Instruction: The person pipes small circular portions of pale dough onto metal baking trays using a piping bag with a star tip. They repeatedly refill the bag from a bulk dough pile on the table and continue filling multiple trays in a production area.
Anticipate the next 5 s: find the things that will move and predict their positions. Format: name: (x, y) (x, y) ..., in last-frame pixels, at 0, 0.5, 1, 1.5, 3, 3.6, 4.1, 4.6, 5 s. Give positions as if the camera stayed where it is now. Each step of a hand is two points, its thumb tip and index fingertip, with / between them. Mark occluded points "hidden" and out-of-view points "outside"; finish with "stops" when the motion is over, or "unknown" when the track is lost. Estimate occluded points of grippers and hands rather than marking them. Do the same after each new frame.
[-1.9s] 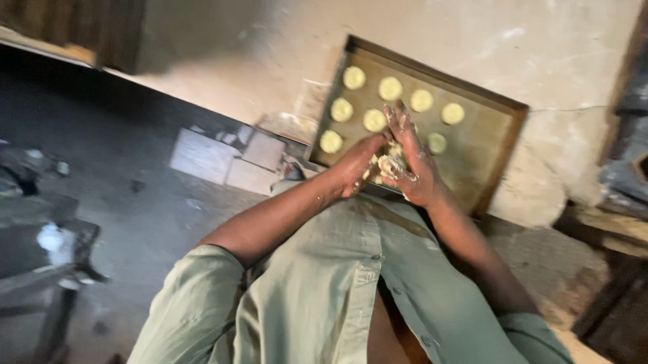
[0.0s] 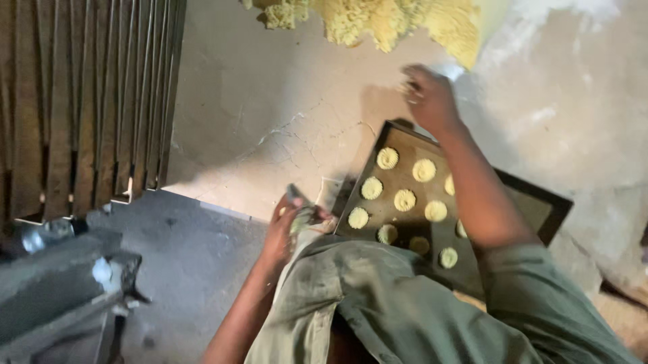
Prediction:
metal star piping tip: (295, 195) (269, 224) (261, 206) (268, 223) (296, 196) (267, 222) (243, 239) (231, 264) (228, 244)
lump of pale yellow dough: hidden hidden hidden hidden (346, 21) (340, 13) (361, 102) (274, 108) (343, 85)
left hand: (297, 203)/(303, 202) (267, 229)/(285, 228) (263, 211)/(275, 210) (269, 228)/(280, 232) (284, 198)/(309, 199) (262, 229)/(284, 224) (236, 247)/(261, 242) (223, 268)/(247, 265) (221, 249)/(243, 245)
right hand: (411, 86)/(405, 69) (363, 57)/(363, 45) (371, 192)/(366, 180) outside unknown

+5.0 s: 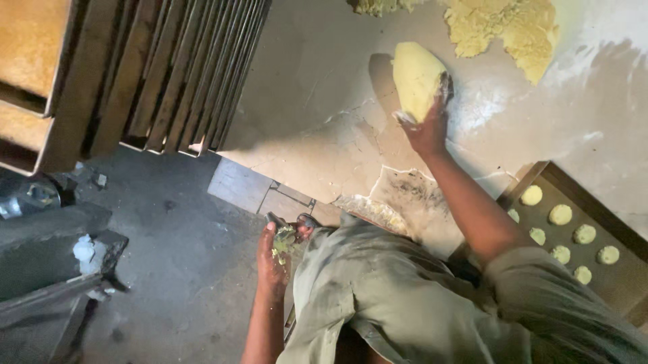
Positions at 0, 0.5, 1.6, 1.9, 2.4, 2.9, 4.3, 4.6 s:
metal baking tray: (572, 243) (572, 243) (572, 243) (572, 243) (572, 243) (572, 243) (572, 243) (543, 248)
metal star piping tip: (276, 221) (299, 236) (297, 226) (340, 197) (387, 183) (357, 178) (516, 254) (489, 249)
lump of pale yellow dough: (417, 81) (313, 72) (498, 127) (514, 102) (498, 110) (410, 132) (463, 284) (456, 296)
left hand: (270, 226)/(290, 225) (295, 240)/(315, 236) (293, 227)/(313, 231) (336, 199)/(348, 210) (383, 185)/(392, 192) (356, 178)/(364, 187) (504, 251)/(525, 282) (488, 256)/(504, 272)
right hand: (394, 103)/(445, 60) (297, 77)/(290, 54) (473, 143)/(521, 120) (514, 103)/(569, 84) (530, 100)/(538, 76) (408, 165)/(435, 120) (607, 299)/(623, 280) (634, 286)/(647, 286)

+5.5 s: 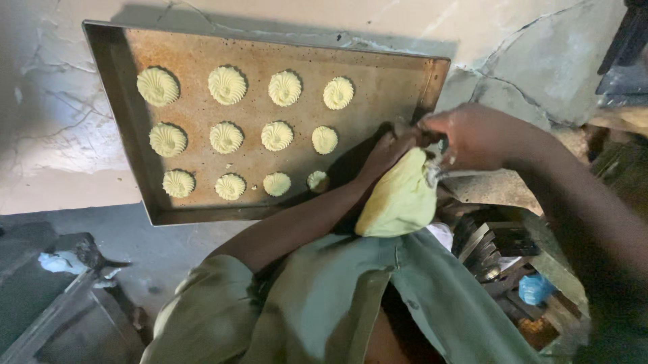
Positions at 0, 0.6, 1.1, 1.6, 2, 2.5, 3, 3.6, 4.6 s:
metal baking tray: (268, 126) (268, 126) (268, 126) (268, 126) (268, 126) (268, 126) (268, 126) (291, 116) (292, 139)
metal star piping tip: (403, 127) hidden hidden (390, 172) (394, 174) (399, 179) (434, 253) (183, 264) (298, 207)
lump of pale yellow dough: (400, 197) (415, 187) (412, 203) (398, 227) (404, 226) (396, 237) (391, 290) (198, 316) (276, 268)
left hand: (419, 133)/(422, 142) (405, 130)/(421, 140) (391, 153)/(412, 162) (395, 177)/(407, 176) (386, 186)/(400, 184) (395, 188)/(411, 187) (427, 263)/(452, 274) (176, 269)/(234, 268) (285, 203)/(336, 221)
right hand: (439, 158)/(431, 135) (418, 125)/(418, 111) (383, 145)/(393, 134) (413, 203)/(406, 183) (379, 178)/(384, 167) (429, 226)/(419, 199) (431, 268)/(439, 214) (271, 167)/(249, 127) (315, 176)/(314, 159)

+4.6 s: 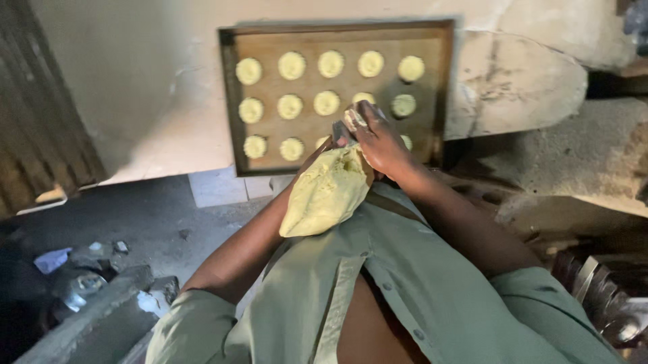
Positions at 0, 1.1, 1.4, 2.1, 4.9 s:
metal baking tray: (334, 96) (432, 215) (458, 347) outside hidden
lump of pale yellow dough: (326, 192) (329, 183) (351, 185) (399, 181) (182, 191)
left hand: (330, 129)/(372, 147) (357, 151)/(366, 185) (380, 169)/(378, 202) (421, 161)/(429, 190) (169, 151)/(190, 144)
right hand: (353, 121)/(353, 116) (436, 283)/(454, 281) outside (508, 293)/(527, 309) unknown

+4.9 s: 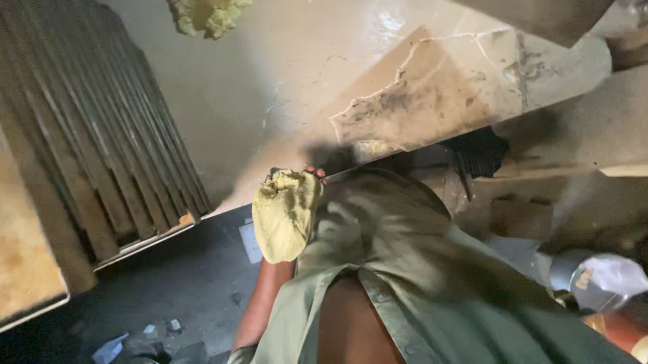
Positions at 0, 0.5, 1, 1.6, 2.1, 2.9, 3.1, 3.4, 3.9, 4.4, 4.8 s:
metal star piping tip: hidden (346, 129) (435, 106) (387, 99) (391, 108) (397, 122) (399, 126) (402, 125) (407, 123) (419, 95) (408, 86)
lump of pale yellow dough: (286, 214) (355, 176) (438, 148) (408, 137) (418, 105) (423, 127) (439, 151) (442, 160) (450, 152) (451, 125) (454, 97)
left hand: (270, 180)/(290, 168) (340, 139)/(362, 130) (427, 110)/(447, 109) (389, 103)/(410, 103) (374, 87)/(398, 74) (378, 119)/(400, 104) (392, 128)/(412, 118) (393, 148)/(408, 133) (406, 129)/(426, 118) (423, 93)/(443, 92) (406, 79)/(429, 68)

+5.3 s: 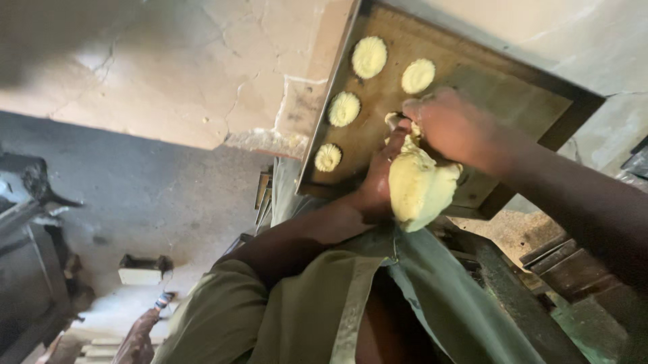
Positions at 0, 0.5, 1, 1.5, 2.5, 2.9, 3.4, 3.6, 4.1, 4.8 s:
metal star piping tip: (403, 121) (385, 148) (376, 170) (431, 157) (443, 126) hidden hidden hidden (450, 160) (486, 106)
lump of pale yellow dough: (420, 187) (402, 206) (395, 226) (427, 215) (452, 190) (449, 195) (431, 225) (422, 227) (455, 214) (505, 171)
left hand: (404, 128)/(435, 141) (385, 154)/(404, 158) (373, 180)/(391, 174) (424, 167)/(447, 178) (446, 130)/(466, 139) (429, 144)/(453, 155) (408, 175)/(431, 171) (405, 182)/(425, 177) (449, 173)/(472, 180) (497, 112)/(520, 131)
right hand: (415, 121)/(411, 113) (409, 173)/(404, 157) (395, 197)/(389, 173) (450, 189)/(451, 158) (468, 155)/(462, 131) (441, 137)/(436, 125) (411, 167)/(416, 161) (415, 183)/(414, 168) (497, 232)/(495, 214) (513, 122)/(510, 111)

